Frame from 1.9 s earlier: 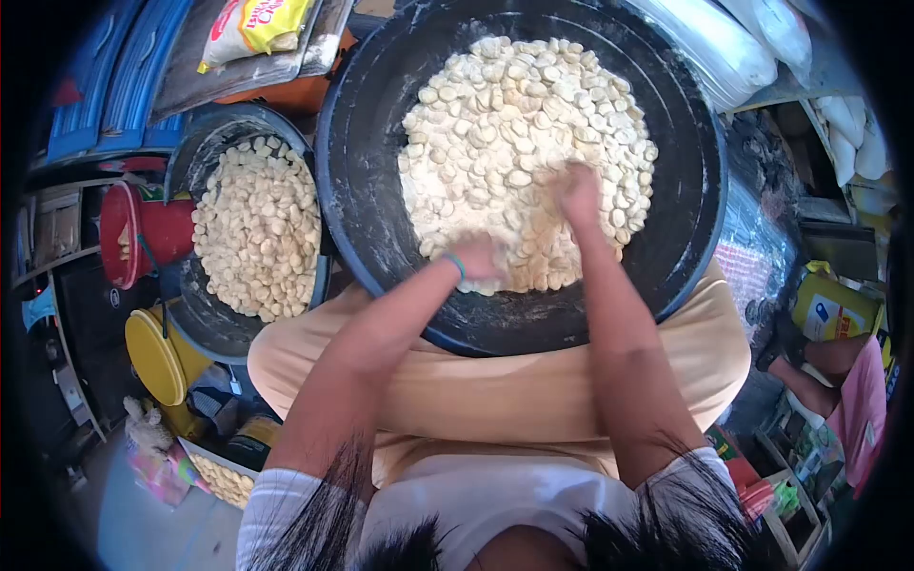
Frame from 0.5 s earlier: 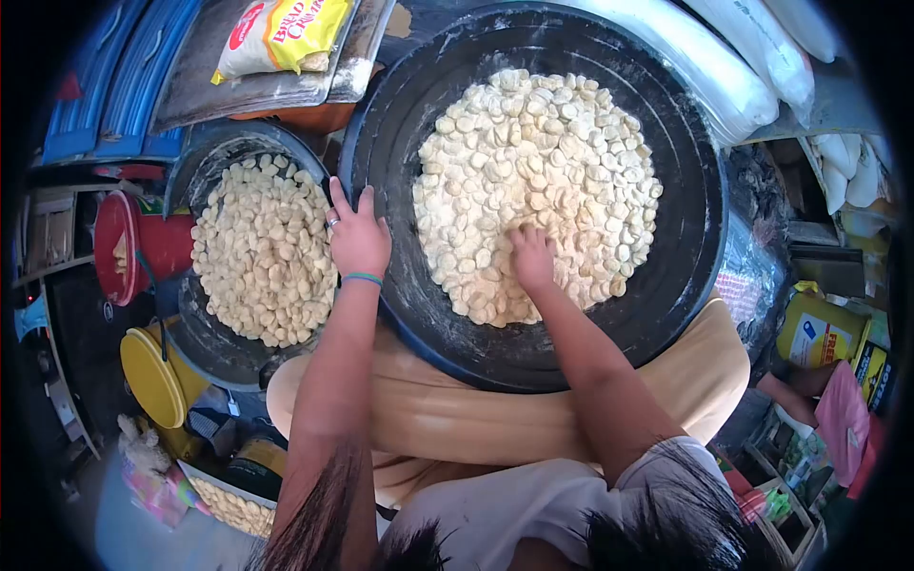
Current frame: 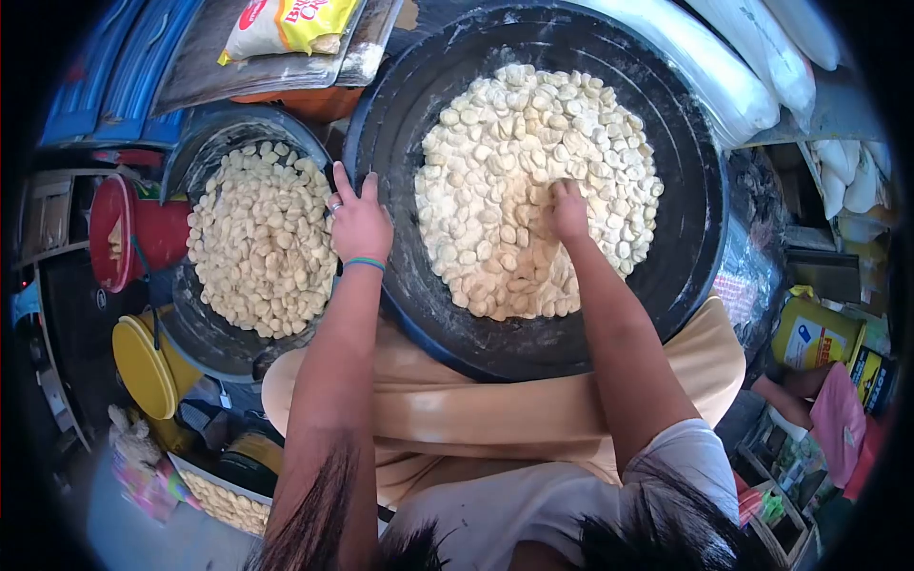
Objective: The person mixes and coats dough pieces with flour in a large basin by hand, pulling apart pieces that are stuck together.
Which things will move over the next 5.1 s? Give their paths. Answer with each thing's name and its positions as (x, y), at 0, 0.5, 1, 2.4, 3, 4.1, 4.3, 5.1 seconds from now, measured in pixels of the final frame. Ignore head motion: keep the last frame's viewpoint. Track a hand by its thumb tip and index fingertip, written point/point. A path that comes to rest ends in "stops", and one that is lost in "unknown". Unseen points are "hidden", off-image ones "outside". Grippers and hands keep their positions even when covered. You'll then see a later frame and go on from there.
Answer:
heap of floured dough pieces: (537, 190) (536, 189) (548, 200) (561, 203) stops
large clump of stuck dough pieces: hidden hidden (504, 247) (538, 314) (530, 286) (527, 298) (534, 297) (529, 283)
left hand: (377, 210)/(370, 178) (375, 210)/(371, 178) (388, 210)/(378, 180) (528, 283)/(549, 269) (540, 290)/(534, 254) (526, 274)/(542, 258) (533, 281)/(545, 256) (528, 268)/(530, 252)
right hand: (546, 208)/(552, 185) (528, 212)/(539, 183) (506, 267)/(497, 237) (588, 304)/(590, 269) (559, 277)/(548, 268) (587, 239)/(588, 219) (553, 289)/(538, 250) (585, 254)/(573, 226)

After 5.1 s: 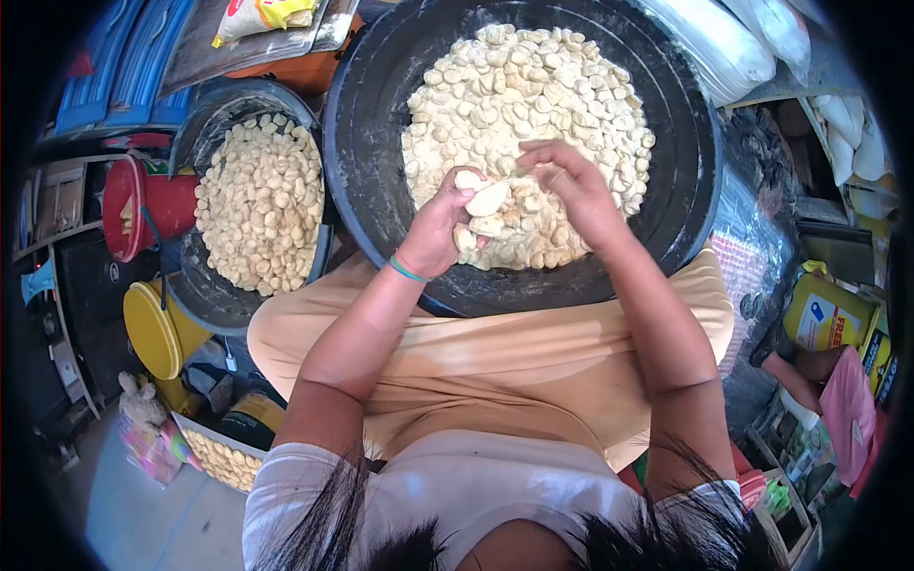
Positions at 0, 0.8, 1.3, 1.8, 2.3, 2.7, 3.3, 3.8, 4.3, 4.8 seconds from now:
heap of floured dough pieces: (527, 143) (527, 143) (525, 146) (521, 136) (512, 131) (510, 127) (518, 134) stops
large clump of stuck dough pieces: (481, 207) (469, 200) (446, 193) hidden hidden hidden hidden hidden hidden hidden
small clump of stuck dough pieces: hidden hidden hidden hidden hidden hidden hidden hidden (387, 125) (443, 200)
left hand: (477, 190)/(482, 177) (454, 166)/(477, 175) (445, 174)/(454, 179) (360, 160)/(348, 127) (349, 136)/(347, 123) (348, 133)/(347, 123) (348, 130)/(348, 123) (348, 130)/(348, 124) (360, 133)/(346, 125) (446, 190)/(445, 170)
right hand: (537, 176)/(525, 151) (525, 207)/(503, 192) (533, 187)/(546, 160) (463, 189)/(468, 146) (453, 246)/(438, 216) (411, 116)/(432, 88) (421, 120)/(432, 91) (464, 71)/(477, 50) (385, 128)/(380, 111) (437, 219)/(435, 175)

